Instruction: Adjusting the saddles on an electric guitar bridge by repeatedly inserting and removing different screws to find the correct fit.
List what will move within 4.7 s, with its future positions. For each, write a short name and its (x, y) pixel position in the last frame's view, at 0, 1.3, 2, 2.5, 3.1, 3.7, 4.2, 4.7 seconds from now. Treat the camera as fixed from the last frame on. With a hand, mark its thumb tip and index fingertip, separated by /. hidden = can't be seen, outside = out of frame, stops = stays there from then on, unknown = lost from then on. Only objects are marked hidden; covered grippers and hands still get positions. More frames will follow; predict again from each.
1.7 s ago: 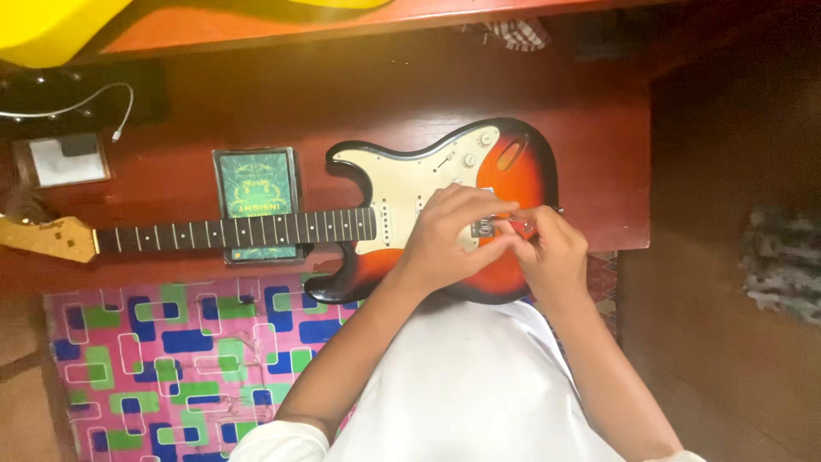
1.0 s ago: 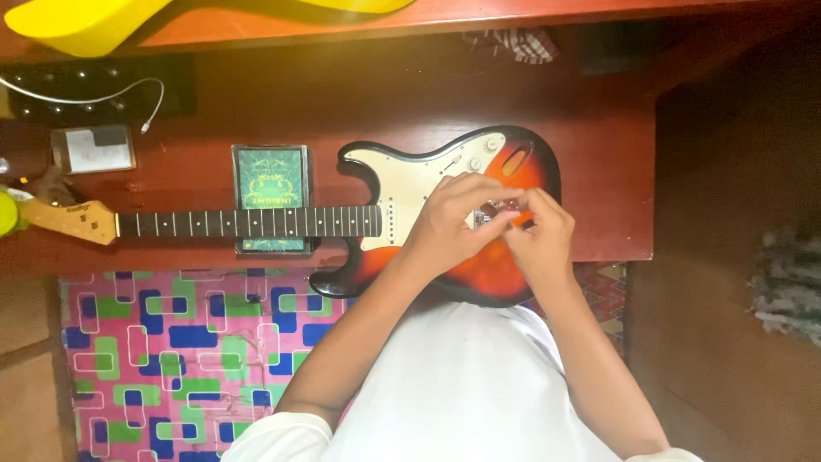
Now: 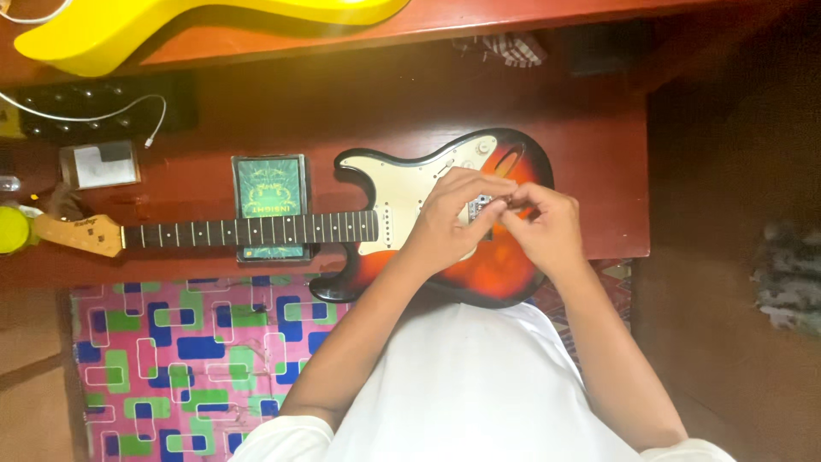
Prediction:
left hand: (508, 209)/(513, 187) (503, 204)/(511, 194) (497, 219)/(500, 200) (492, 220)/(497, 202) (493, 216)/(505, 208) (481, 217)/(495, 196) (482, 220)/(493, 204) (491, 217)/(505, 198)
right hand: (501, 213)/(502, 206) (522, 205)/(517, 197) (489, 210)/(498, 199) (502, 214)/(519, 209) (502, 214)/(504, 207) (488, 207)/(504, 202) (496, 210)/(507, 203) (501, 212)/(510, 204)

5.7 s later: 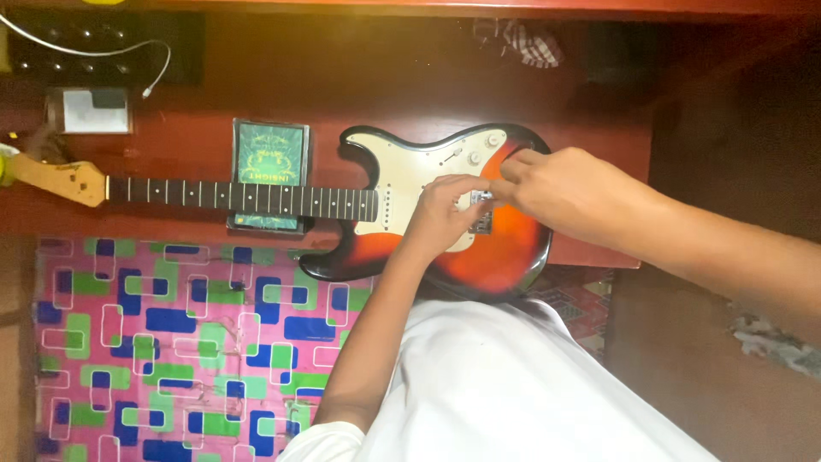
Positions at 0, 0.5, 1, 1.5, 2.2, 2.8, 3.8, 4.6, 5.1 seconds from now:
small red-handled screwdriver: hidden hidden hidden hidden hidden (400, 200) (70, 253) outside outside
left hand: (493, 205)/(496, 194) (486, 207)/(487, 197) (500, 204)/(504, 191) (501, 205)/(510, 195) (503, 212)/(519, 206) (406, 211)/(421, 199) (41, 272)/(70, 259) outside outside
right hand: (523, 207)/(522, 195) (502, 197)/(515, 193) (514, 202)/(534, 188) (533, 191)/(528, 194) (528, 207)/(526, 201) (416, 233)/(421, 221) (79, 281)/(95, 282) outside outside

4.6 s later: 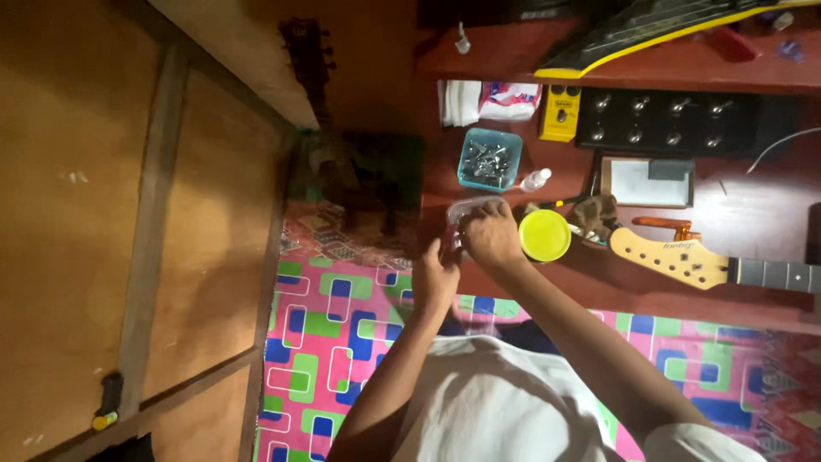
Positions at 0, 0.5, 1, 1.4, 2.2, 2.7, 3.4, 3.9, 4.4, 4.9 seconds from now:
small red-handled screwdriver: (454, 246) (452, 243) (555, 281) outside outside outside outside outside outside outside
left hand: (455, 253)/(449, 247) (457, 248)/(450, 243) (577, 288)/(564, 288) outside outside outside outside outside outside outside
right hand: (461, 240)/(465, 231) (467, 235)/(472, 232) (577, 283)/(579, 273) outside outside outside outside outside outside outside

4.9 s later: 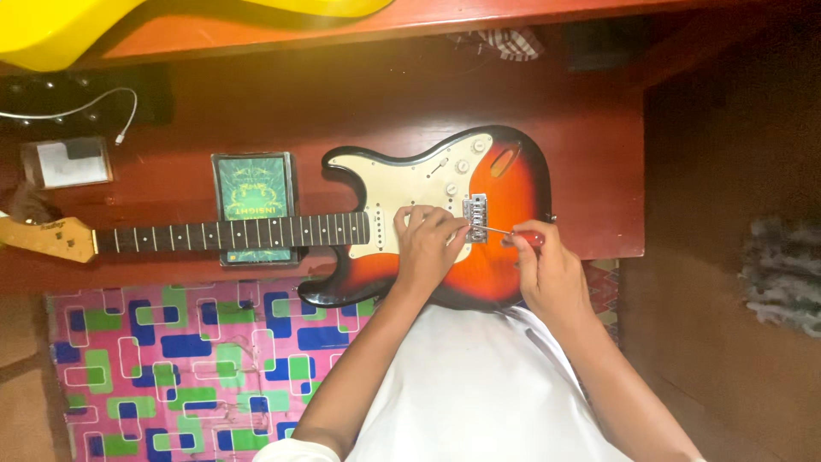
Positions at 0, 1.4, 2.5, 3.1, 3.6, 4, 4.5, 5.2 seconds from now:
small red-handled screwdriver: (522, 237) (513, 224) (504, 220) (499, 221) (492, 222) (505, 226) (509, 219) (503, 223)
left hand: (464, 231)/(465, 226) (523, 235)/(523, 216) (507, 235)/(508, 210) (496, 235)/(503, 208) (490, 230)/(494, 211) (499, 236)/(502, 215) (501, 233)/(508, 214) (493, 234)/(498, 213)
right hand: (514, 240)/(515, 230) (502, 226)/(499, 220) (490, 224)/(496, 218) (490, 233)/(488, 222) (488, 231)/(489, 220) (494, 229)/(496, 217) (485, 226)/(496, 216) (485, 233)/(488, 223)

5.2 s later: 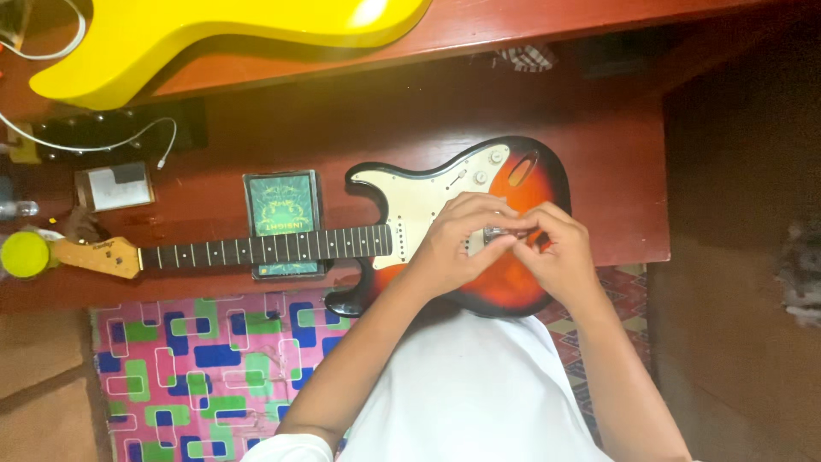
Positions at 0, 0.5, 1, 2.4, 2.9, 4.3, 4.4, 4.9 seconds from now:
small red-handled screwdriver: (523, 234) (524, 229) (526, 235) (505, 225) (508, 231) hidden hidden (510, 228)
left hand: (514, 246)/(519, 225) (518, 235)/(521, 222) (521, 244)/(523, 221) (499, 236)/(505, 225) (500, 237)/(509, 225) (496, 248)/(508, 244) (495, 246)/(512, 246) (503, 244)/(514, 225)
right hand: (506, 243)/(509, 234) (506, 237)/(512, 229) (508, 238)/(513, 230) (518, 246)/(518, 234) (522, 243)/(528, 233) (518, 249)/(523, 240) (523, 251)/(525, 250) (530, 251)/(532, 239)

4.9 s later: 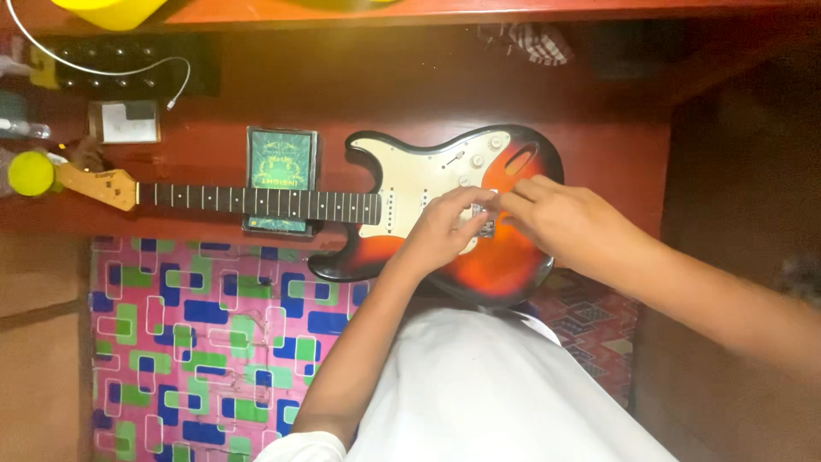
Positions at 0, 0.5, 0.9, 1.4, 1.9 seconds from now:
small red-handled screwdriver: (495, 205) (492, 214) (473, 220) (205, 243) (138, 250)
left hand: (487, 222)/(501, 204) (487, 227)/(503, 212) (452, 233)/(478, 213) (195, 256)/(209, 236) (127, 248)/(131, 240)
right hand: (511, 229)/(515, 218) (511, 220)/(519, 219) (469, 225)/(502, 224) (211, 259)/(224, 240) (132, 249)/(142, 241)

